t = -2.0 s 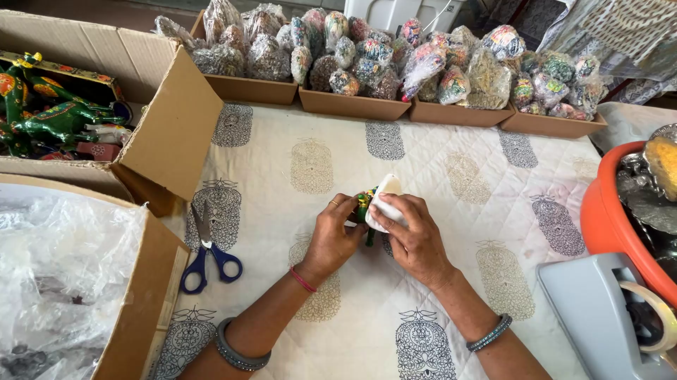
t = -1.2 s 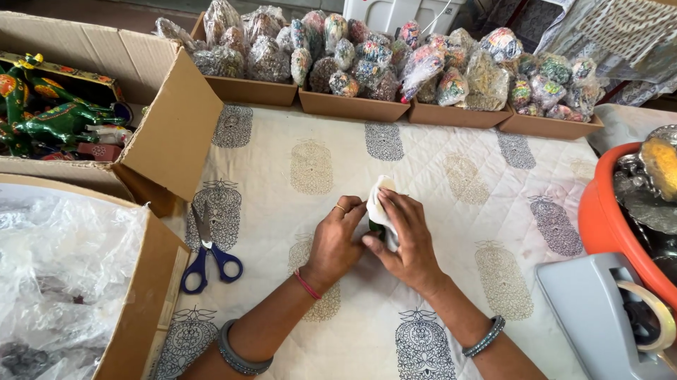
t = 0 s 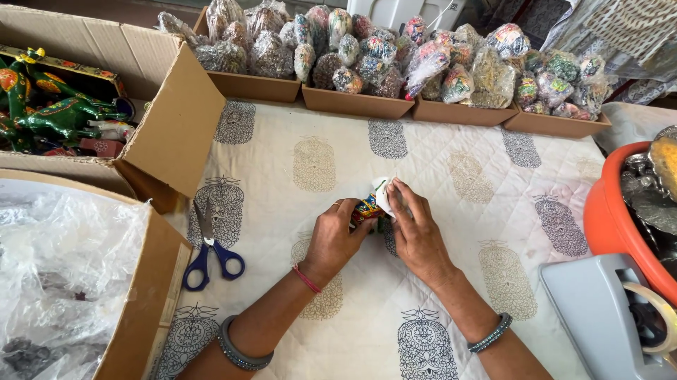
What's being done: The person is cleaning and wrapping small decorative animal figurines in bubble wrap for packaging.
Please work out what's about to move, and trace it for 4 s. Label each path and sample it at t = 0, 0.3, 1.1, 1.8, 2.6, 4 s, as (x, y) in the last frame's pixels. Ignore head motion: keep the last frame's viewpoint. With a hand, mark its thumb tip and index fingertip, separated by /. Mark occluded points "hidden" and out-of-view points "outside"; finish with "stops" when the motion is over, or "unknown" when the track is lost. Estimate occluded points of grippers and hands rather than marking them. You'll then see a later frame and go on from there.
small green painted camel figurine: (367, 210) (369, 204) (365, 204) (372, 204) (368, 200) (363, 195)
white wiping cloth: (383, 195) (388, 202) (383, 218) (401, 212) (386, 224) (385, 213)
left hand: (373, 220)/(361, 206) (372, 217)/(358, 205) (361, 206)/(355, 206) (365, 209)/(358, 195) (364, 212)/(357, 196) (363, 213)/(352, 191)
right hand: (394, 222)/(387, 185) (405, 224)/(392, 201) (396, 237)/(377, 233) (409, 222)/(395, 204) (395, 234)/(387, 220) (393, 235)/(380, 216)

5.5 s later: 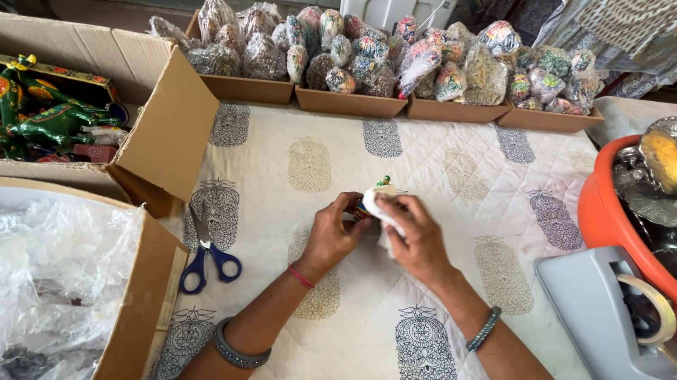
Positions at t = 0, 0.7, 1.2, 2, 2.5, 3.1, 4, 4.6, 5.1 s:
small green painted camel figurine: (363, 208) (355, 194) (361, 195) (355, 194) (369, 197) (365, 200) (379, 202) (367, 206) (364, 207)
white wiping cloth: (381, 209) (385, 211) (380, 217) (376, 225) (383, 217) (382, 217) (395, 209) (399, 213) (391, 210)
left hand: (369, 221)/(362, 199) (344, 196)/(350, 189) (355, 202)/(357, 189) (351, 201)/(350, 187) (366, 210)/(361, 189) (367, 223)/(359, 187) (369, 232)/(369, 190) (368, 220)/(359, 191) (370, 219)/(356, 200)
right hand: (385, 225)/(377, 200) (397, 222)/(386, 211) (387, 232)/(373, 214) (382, 244)/(375, 231) (388, 236)/(382, 222) (385, 229)/(389, 213) (374, 224)/(397, 191) (387, 222)/(398, 204) (391, 230)/(390, 222)

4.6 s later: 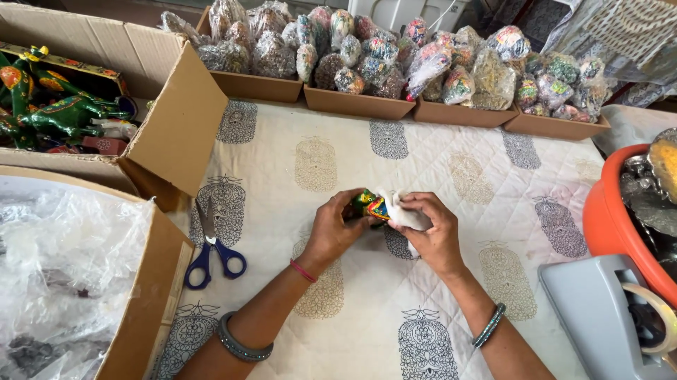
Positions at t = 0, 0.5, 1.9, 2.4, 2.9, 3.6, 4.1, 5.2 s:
small green painted camel figurine: (372, 207) (369, 207) (377, 216) (388, 221) (381, 214) (375, 216) (384, 217) (365, 197)
white wiping cloth: (404, 214) (396, 211) (404, 215) (415, 217) (411, 215) (397, 207) (407, 208) (380, 213)
left hand: (373, 220)/(364, 191) (374, 220)/(361, 200) (372, 230)/(372, 210) (374, 230)/(375, 210) (377, 227)/(370, 206) (375, 228)/(371, 210) (379, 231)/(374, 214) (354, 202)/(353, 212)
right hand: (392, 223)/(403, 206) (395, 231)/(395, 223) (413, 221)/(396, 210) (417, 222)/(398, 209) (421, 219)/(405, 208) (407, 227)/(389, 221) (421, 214)/(406, 201) (388, 236)/(373, 211)

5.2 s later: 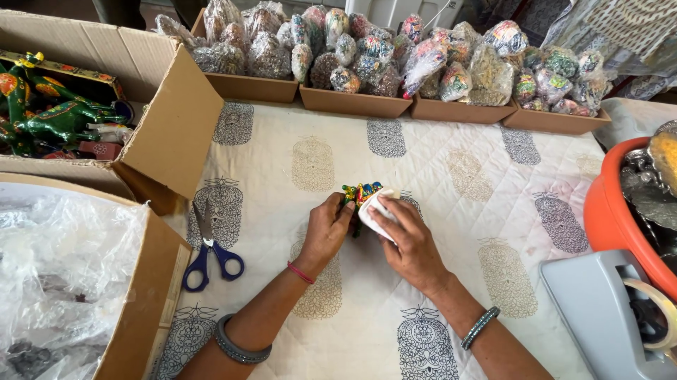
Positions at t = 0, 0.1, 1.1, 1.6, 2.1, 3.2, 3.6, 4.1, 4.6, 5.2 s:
small green painted camel figurine: (361, 196) (362, 196) (373, 209) (371, 207) (358, 196) (363, 202) (353, 206) stops
white wiping cloth: (377, 212) (374, 215) (409, 229) (406, 227) (391, 215) (391, 217) (385, 217) (401, 212) (376, 217) (389, 214)
left hand: (350, 202)/(349, 213) (352, 202)/(351, 212) (351, 200)/(357, 193) (351, 198)/(356, 194) (335, 189)/(342, 183) (354, 194)/(342, 180) (345, 191)/(357, 189) (346, 193)/(361, 196) (353, 196)/(363, 197) (345, 192)/(353, 192)
right hand: (384, 236)/(369, 211) (379, 240)/(364, 216) (405, 217)/(392, 201) (404, 215)/(393, 201) (389, 223)/(385, 203) (384, 226)/(385, 205) (392, 231)/(381, 210) (419, 209)/(416, 188) (364, 239)/(371, 201) (390, 228)/(385, 212)

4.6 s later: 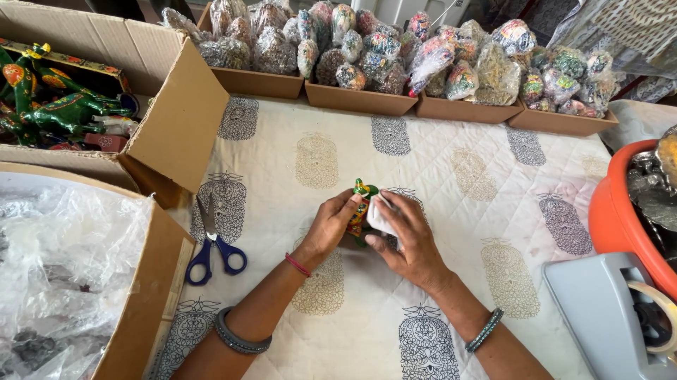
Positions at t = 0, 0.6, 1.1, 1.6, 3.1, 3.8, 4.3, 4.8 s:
small green painted camel figurine: (360, 213) (358, 208) (353, 205) (358, 202) (378, 206) (373, 208) (376, 211) (376, 214)
white wiping cloth: (381, 215) (393, 213) (378, 225) (364, 242) (397, 230) (394, 210) (398, 215) (397, 222)
left hand: (358, 194)/(368, 194) (349, 189)/(358, 190) (345, 187)/(357, 189) (349, 187)/(357, 188) (373, 204)/(376, 206) (367, 200)/(373, 210) (372, 201)/(382, 187) (369, 202)/(378, 189)
right hand: (369, 237)/(376, 199) (394, 226)/(389, 210) (381, 243)/(371, 219) (365, 257)/(355, 232) (397, 235)/(393, 219) (393, 233)/(384, 216) (402, 221)/(392, 199) (401, 223)/(390, 210)

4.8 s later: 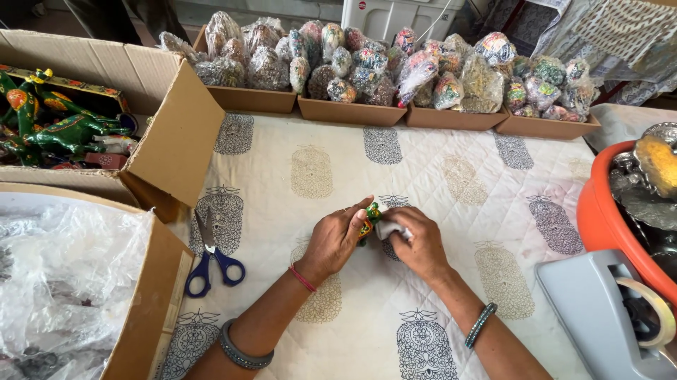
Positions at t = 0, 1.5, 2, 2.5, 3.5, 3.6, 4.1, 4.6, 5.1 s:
small green painted camel figurine: (369, 221) (352, 221) (347, 215) (353, 215) (364, 214) (367, 214) (374, 217) (369, 225) (371, 242)
white wiping cloth: (390, 228) (382, 231) (364, 238) (367, 236) (378, 239) (378, 242) (388, 249) (407, 236) (392, 235)
left hand: (361, 208)/(370, 197) (342, 198)/(347, 188) (334, 193)/(339, 189) (343, 198)/(346, 189) (355, 208)/(355, 183) (356, 210)/(356, 182) (370, 222)/(363, 180) (361, 209)/(361, 179) (366, 211)/(367, 185)
right hand: (394, 230)/(383, 217) (377, 238)/(372, 221) (367, 251)/(360, 228) (374, 243)/(366, 225) (372, 240)/(371, 221) (370, 242)/(370, 225) (381, 238)/(381, 224) (407, 220)/(408, 208) (396, 238)/(381, 231)

